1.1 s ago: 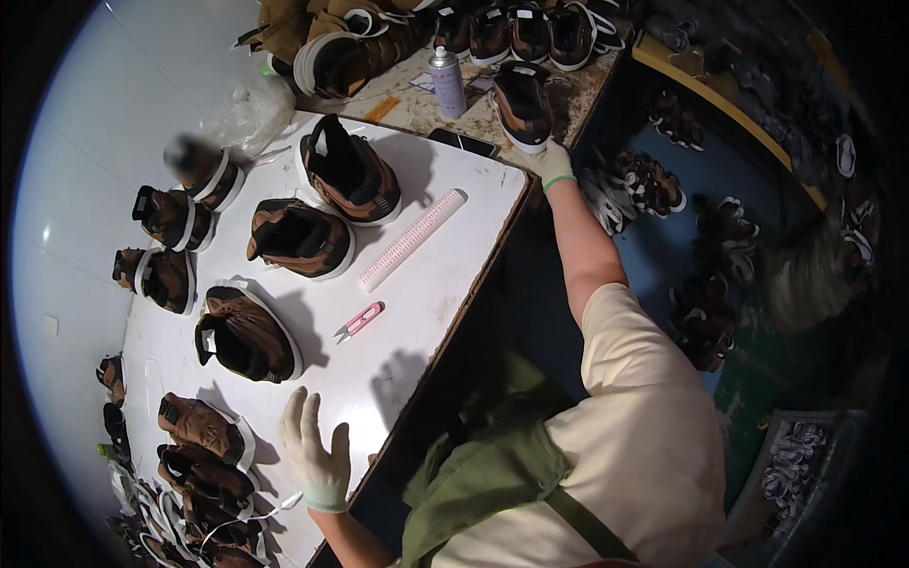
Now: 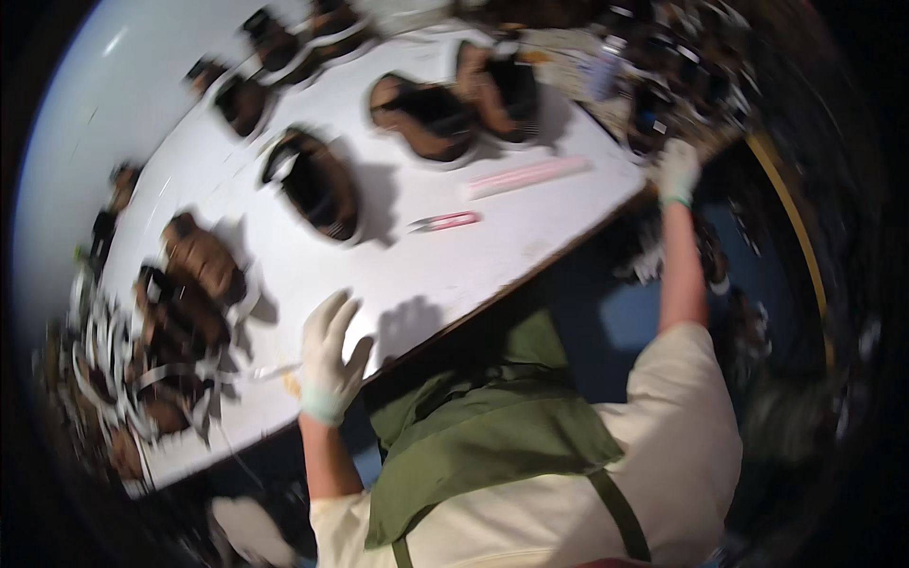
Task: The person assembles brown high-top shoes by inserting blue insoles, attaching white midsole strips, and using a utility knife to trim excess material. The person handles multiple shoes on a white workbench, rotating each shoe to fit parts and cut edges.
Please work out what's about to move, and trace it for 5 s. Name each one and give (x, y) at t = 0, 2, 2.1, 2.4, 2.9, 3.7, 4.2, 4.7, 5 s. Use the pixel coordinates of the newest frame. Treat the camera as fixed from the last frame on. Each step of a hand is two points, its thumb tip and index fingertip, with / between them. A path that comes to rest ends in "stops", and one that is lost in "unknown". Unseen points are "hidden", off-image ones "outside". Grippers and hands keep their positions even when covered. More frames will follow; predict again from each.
brown high-top shoe with white sole: (315, 185) (313, 227) (314, 228) (309, 222) (305, 181) stops
brown high-top shoe with white sole strip: (210, 263) (210, 263) (210, 263) (210, 263) (210, 263) (202, 264) (212, 303) (244, 346) (264, 345)
left hand: (367, 343)/(354, 302) (294, 272)/(312, 244) (295, 272)/(312, 245) (302, 259)/(320, 235) (340, 248)/(328, 239) (240, 277)/(245, 282) (208, 345)/(202, 344) (169, 369)/(173, 356) (188, 336)/(196, 327)
right hand: (668, 142)/(665, 143) (356, 203)/(335, 208) (357, 205)/(337, 208) (345, 244)/(329, 210) (337, 213)/(319, 202) (272, 268)/(261, 253) (260, 217)/(257, 188) (285, 241)/(291, 236) (287, 277)/(291, 281)

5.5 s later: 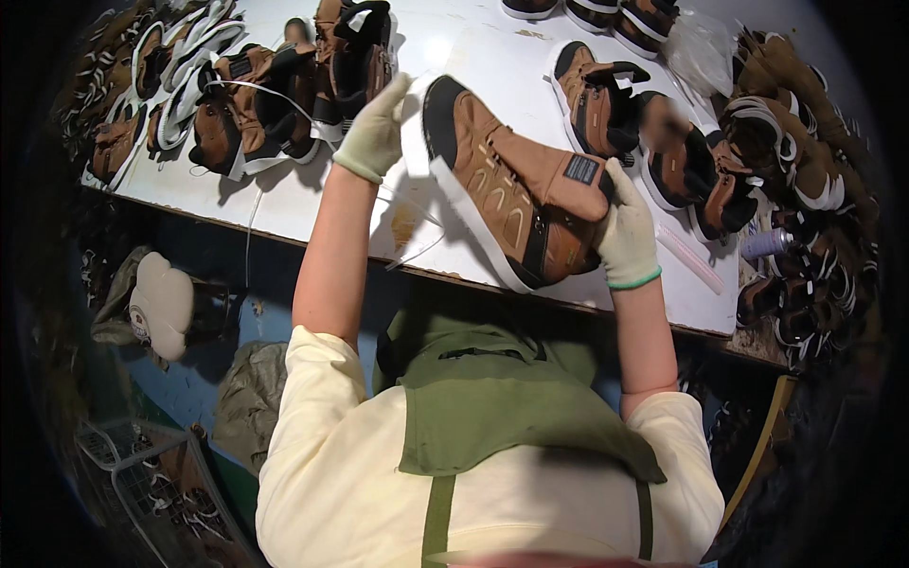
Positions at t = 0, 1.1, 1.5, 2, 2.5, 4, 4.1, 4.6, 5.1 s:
brown high-top shoe with white sole strip: (507, 187) (530, 165) (525, 175) (517, 180) (521, 177) (521, 183) stops
left hand: (399, 80)/(423, 85) (494, 179)/(494, 181) (477, 176)/(496, 184) (471, 175)/(497, 180) (488, 172)/(475, 159) (458, 161)/(488, 153) stops
right hand: (615, 162)/(582, 156) (564, 194)/(559, 177) (563, 202)/(574, 178) (551, 210)/(577, 159) (576, 188)/(552, 221) (589, 212)/(559, 214) (586, 213)/(559, 215) (566, 228)/(554, 215) (542, 237)/(533, 235)

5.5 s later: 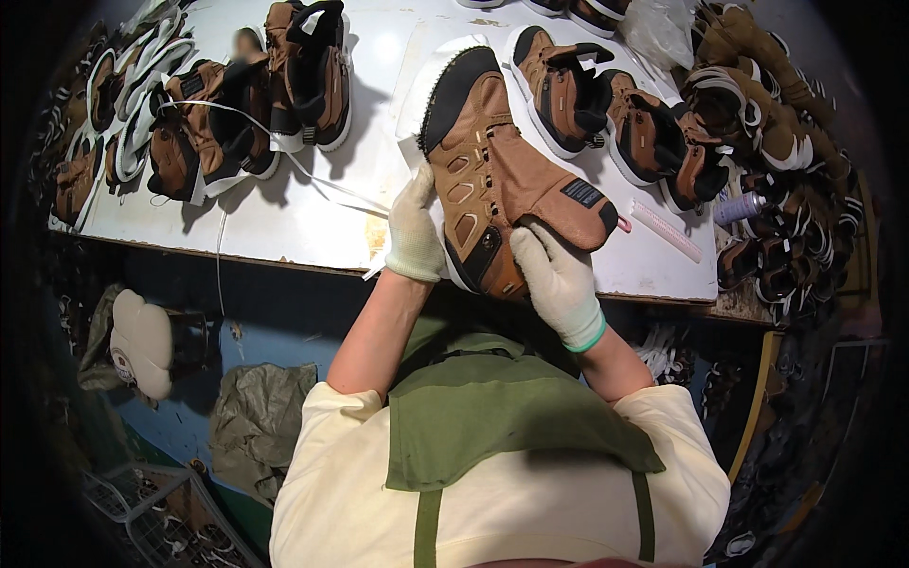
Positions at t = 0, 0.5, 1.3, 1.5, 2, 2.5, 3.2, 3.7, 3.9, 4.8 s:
brown high-top shoe with white sole strip: (489, 176) (484, 175) (434, 196) (450, 202) (471, 197) (476, 194) (480, 198) (464, 201) (465, 197) (434, 176)
left hand: (421, 164)/(450, 150) (418, 163)/(450, 146) (413, 209)/(453, 196) (439, 219)/(475, 208) (482, 201)/(486, 170) (493, 196)/(490, 166) (462, 199)/(473, 175) (462, 221)/(482, 202) (461, 218)/(482, 196) (449, 181)/(472, 153)
right hand: (510, 239)/(508, 220) (488, 264)/(506, 218) (488, 174)/(477, 163) (495, 168)/(483, 166) (530, 164)/(498, 156) (548, 173)/(518, 150) (553, 172)/(524, 156) (530, 157)/(498, 165) (535, 152)/(501, 160) (474, 218)/(494, 166)

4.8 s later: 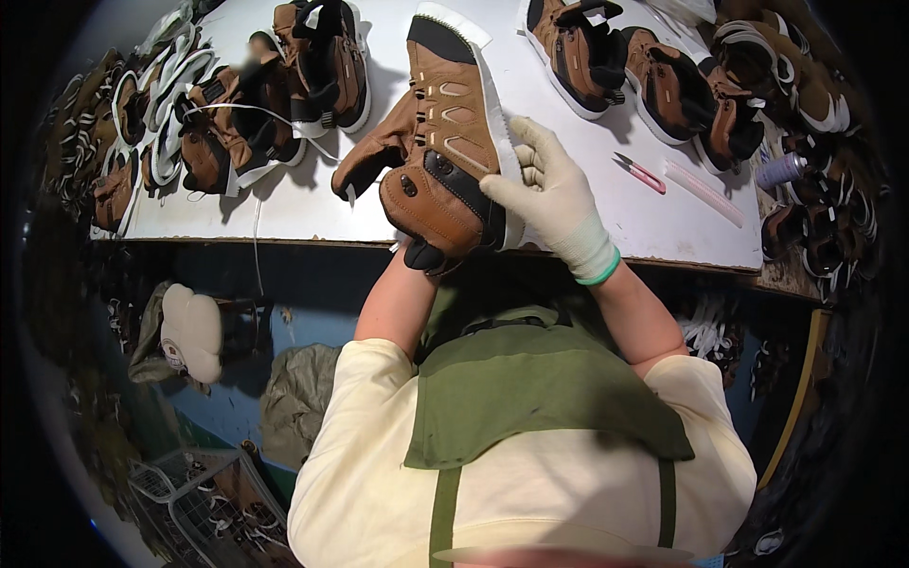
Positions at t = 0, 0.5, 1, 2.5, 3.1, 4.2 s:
brown high-top shoe with white sole strip: (446, 145) (451, 142) (455, 136) (477, 125) (491, 131) (494, 132)
left hand: (462, 149)/(485, 120) (485, 167)/(488, 126) (457, 146)/(479, 118) (487, 141)/(511, 115) (485, 143)/(518, 128) (484, 146)/(515, 134)
right hand: (486, 181)/(508, 130) (491, 171)/(506, 128) (506, 156)/(512, 119) (546, 154)/(553, 110) (564, 181)/(573, 135) (570, 186)/(574, 145)

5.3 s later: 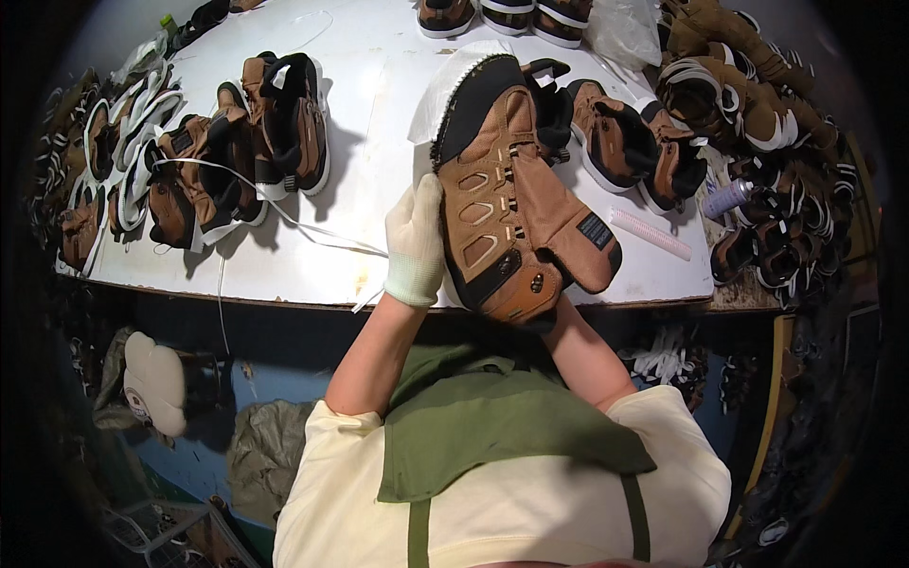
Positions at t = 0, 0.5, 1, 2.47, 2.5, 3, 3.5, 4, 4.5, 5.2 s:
brown high-top shoe with white sole strip: (500, 192) (487, 193) (481, 191) (500, 197) (500, 198) (503, 201) (506, 202) (505, 194) (498, 190) (440, 143)
left hand: (426, 175)/(454, 175) (410, 176)/(445, 170) (409, 180)/(438, 168) (452, 197)/(470, 179) (453, 198)/(470, 180) (463, 209)/(468, 184) (467, 203)/(466, 189) (468, 216)/(473, 197) (469, 228)/(474, 217) (394, 189)/(418, 174)
right hand: (505, 221)/(490, 203) (499, 229)/(487, 207) (499, 239)/(490, 214) (488, 243)/(485, 211) (488, 243)/(485, 211) (491, 240)/(487, 205) (485, 242)/(483, 207) (472, 256)/(471, 220) (473, 232)/(466, 207) (494, 161)/(470, 152)

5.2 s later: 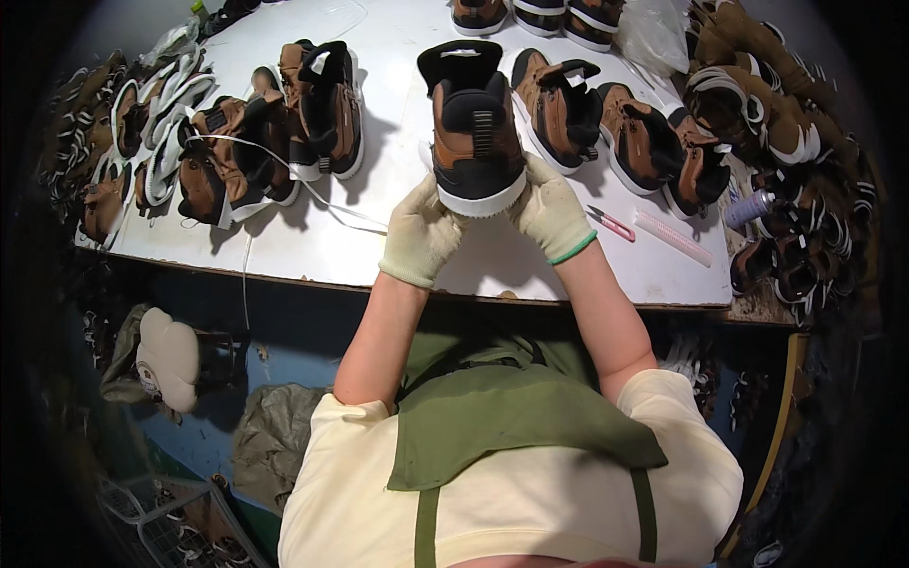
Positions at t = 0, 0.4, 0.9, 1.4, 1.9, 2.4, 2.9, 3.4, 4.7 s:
brown high-top shoe with white sole strip: (473, 135) (438, 124) (422, 137) (417, 140) (424, 141) (415, 167) (417, 176) (419, 171) (476, 95)
left hand: (426, 176)/(451, 163) (404, 180)/(431, 164) (395, 196)/(419, 176) (392, 200)/(413, 183) (374, 203)/(362, 186) (406, 163)/(390, 150) (384, 139)/(382, 138) (382, 141)/(384, 137) (376, 150)/(384, 130)
right hand: (525, 155)/(501, 146) (505, 126)/(481, 119) (487, 130)/(471, 129) (483, 132)/(468, 132) (485, 127)/(463, 128) (458, 141)/(439, 139) (463, 139)/(437, 133) (468, 138)/(442, 131) (559, 110)/(528, 99)

